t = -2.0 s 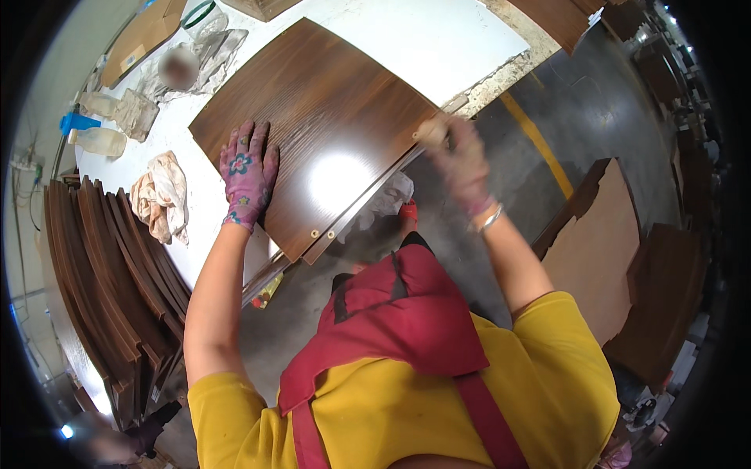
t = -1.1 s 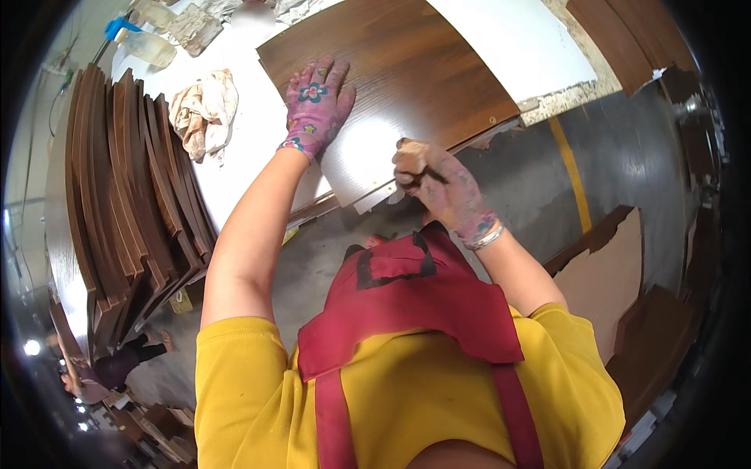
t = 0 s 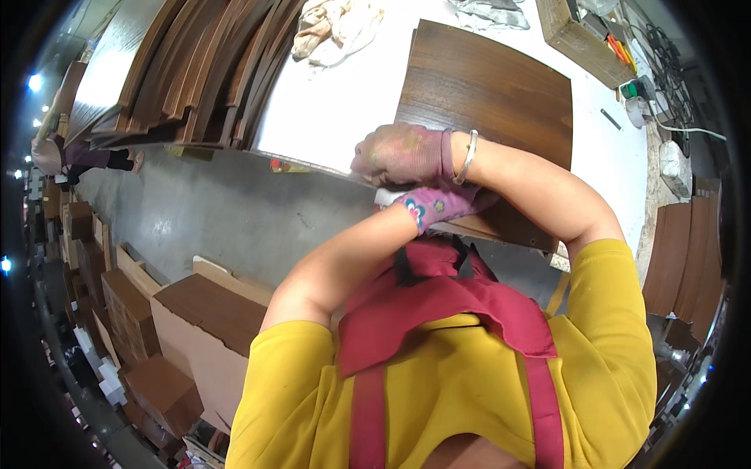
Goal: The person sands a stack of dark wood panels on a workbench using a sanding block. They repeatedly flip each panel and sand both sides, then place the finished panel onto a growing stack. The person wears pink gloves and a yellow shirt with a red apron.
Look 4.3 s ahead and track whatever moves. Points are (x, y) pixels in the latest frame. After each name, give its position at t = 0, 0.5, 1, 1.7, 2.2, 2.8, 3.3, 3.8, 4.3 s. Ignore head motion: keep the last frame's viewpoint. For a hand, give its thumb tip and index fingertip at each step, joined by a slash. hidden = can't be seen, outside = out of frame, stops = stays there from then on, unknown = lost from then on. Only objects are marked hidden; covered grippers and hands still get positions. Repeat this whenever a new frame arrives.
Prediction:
small tan sanding block: (363, 168) (402, 37) (510, 33) (576, 149) (630, 150) (577, 121) (582, 168) (569, 90) (410, 24)
dark wood panel: (487, 127) (478, 137) (488, 129) (498, 130) (544, 44) (494, 135) (490, 140) (490, 134) (481, 134)
left hand: (487, 200)/(494, 163) (492, 201)/(499, 159) (473, 179)/(480, 141) (428, 130)/(414, 130) (429, 61)/(430, 46) (417, 79)/(434, 74) (456, 65)/(448, 44) (510, 137)/(519, 109) (492, 110)/(495, 89)
right hand: (378, 174)/(375, 169) (412, 45)/(407, 42) (509, 33)/(505, 19) (590, 153)/(582, 140) (643, 133)/(636, 119) (588, 125)/(579, 113) (592, 171)/(581, 160) (581, 95)/(568, 85) (412, 21)/(414, 22)

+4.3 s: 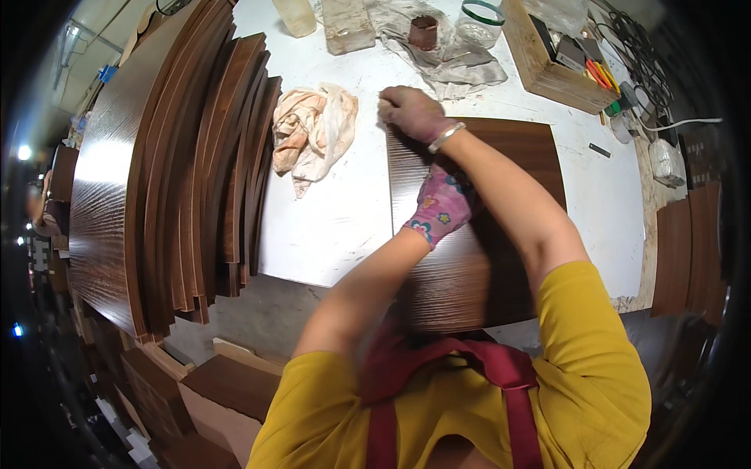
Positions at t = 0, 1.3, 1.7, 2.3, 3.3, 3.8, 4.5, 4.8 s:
small tan sanding block: (386, 110) (545, 121) (546, 124) (550, 158) (564, 313) (547, 314) (492, 323) (422, 301)
left hand: (483, 190)/(483, 165) (467, 188)/(472, 154) (464, 187)/(471, 153) (460, 186)/(468, 152) (454, 196)/(465, 167) (458, 197)/(467, 168) (468, 211)/(477, 181) (486, 278)/(500, 255)
right hand: (387, 108)/(390, 106) (548, 122)/(544, 108) (548, 126)/(543, 113) (552, 160)/(546, 145) (560, 316)/(569, 304) (541, 314)/(556, 305) (493, 325)/(494, 306) (428, 311)/(421, 288)

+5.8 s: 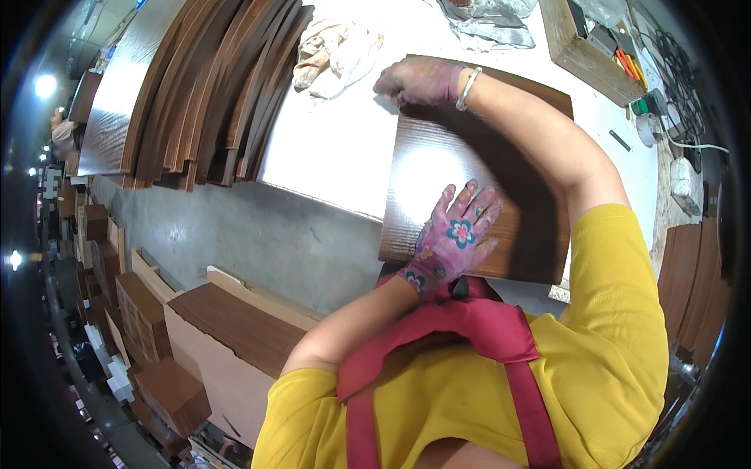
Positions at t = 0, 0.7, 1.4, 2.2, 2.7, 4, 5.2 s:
small tan sanding block: (387, 94) (413, 95) (384, 141) (587, 141) (572, 196) (580, 189) (405, 126)
dark wood panel: (479, 168) (480, 162) (477, 156) (483, 166) (492, 166) (499, 155) (490, 168)
left hand: (491, 244)/(494, 201) (493, 239)/(500, 201) (496, 243)/(505, 202) (371, 216)/(371, 199) (397, 241)/(383, 230) (439, 243)/(413, 205) (426, 257)/(431, 241)
right hand: (399, 97)/(384, 93) (412, 93)/(404, 82) (389, 142)/(392, 140) (592, 143)/(588, 124) (586, 210)/(576, 180) (595, 190)/(587, 176) (408, 129)/(388, 124)

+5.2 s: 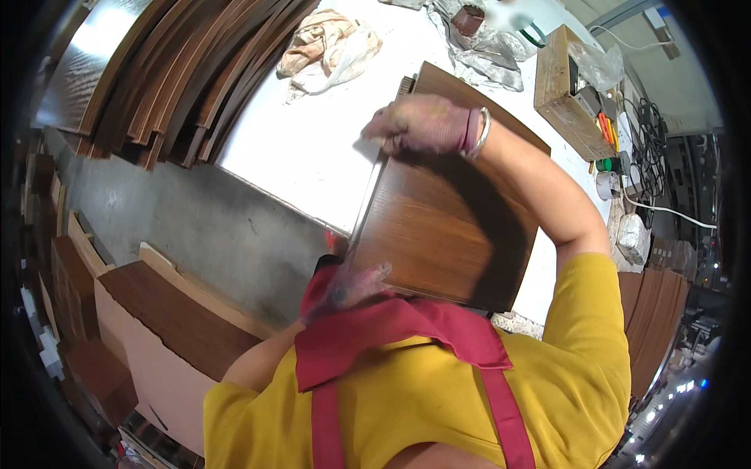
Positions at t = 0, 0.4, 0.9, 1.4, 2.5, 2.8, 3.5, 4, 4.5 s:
small tan sanding block: (385, 142) (457, 51) (551, 240) (602, 92) hidden outside (542, 282) (521, 280) (434, 74)
dark wood panel: (452, 197) (456, 197) (474, 186) (323, 20) (136, 13) outside stops
left hand: (376, 273)/(381, 257) (373, 284)/(380, 266) (383, 268)/(395, 240) (48, 182)/(64, 140) (74, 47)/(85, 39) unknown
right hand: (388, 145)/(368, 135) (453, 46)/(458, 54) (564, 248)/(560, 224) (622, 133)/(606, 77) unknown

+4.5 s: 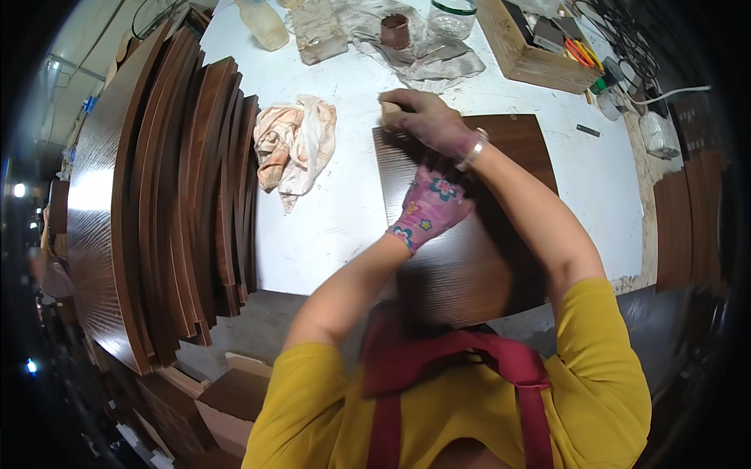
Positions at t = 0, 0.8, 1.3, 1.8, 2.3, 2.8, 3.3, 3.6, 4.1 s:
small tan sanding block: (391, 114) (439, 108) (541, 107) (539, 137) (550, 173) (560, 213) (559, 321) (561, 294) (538, 305)
left hand: (473, 200)/(471, 167) (472, 198)/(470, 167) (456, 196)/(460, 164) (446, 195)/(455, 165) (443, 192)/(453, 163) (441, 188)/(452, 159) (441, 180)/(450, 152) (445, 184)/(451, 157) (453, 192)/(458, 165)
right hand: (391, 118)/(385, 100) (437, 108)/(438, 108) (537, 107)/(537, 109) (540, 134)/(532, 119) (551, 175)/(544, 157) (564, 218)/(554, 201) (558, 324)/(565, 307) (552, 299)/(562, 285) (530, 308)/(545, 299)

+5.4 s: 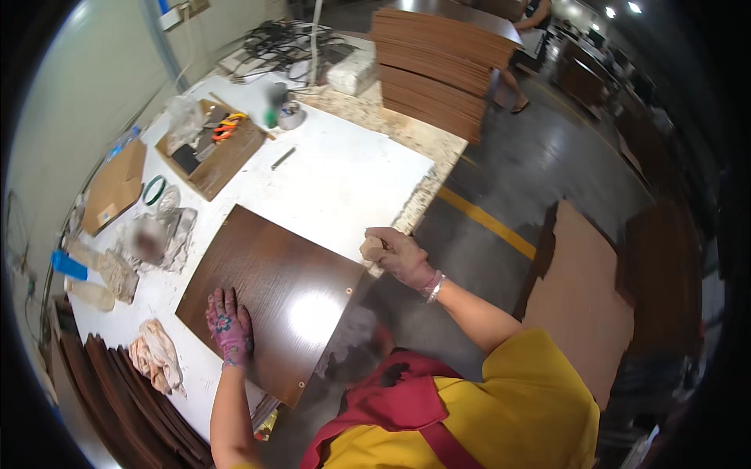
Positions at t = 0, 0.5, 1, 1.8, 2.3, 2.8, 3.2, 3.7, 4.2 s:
small tan sanding block: (372, 249) (273, 235) (284, 414) (268, 397) (181, 321) (174, 313) (204, 347) (251, 383) (247, 382)
left hand: (241, 307)/(228, 290) (371, 313)/(368, 301) (326, 299)/(296, 283) (323, 314)/(306, 298) (316, 309)/(291, 292) (321, 311)/(295, 293) (319, 309)/(293, 291) (320, 310)/(296, 295) (313, 306)/(290, 291)
right hand: (369, 252)/(367, 238) (270, 234)/(264, 232) (292, 409)/(286, 416) (270, 391)/(270, 393) (184, 320)/(183, 324) (171, 314)/(169, 310) (205, 344)/(206, 343) (251, 381)/(251, 379) (250, 382)/(249, 381)

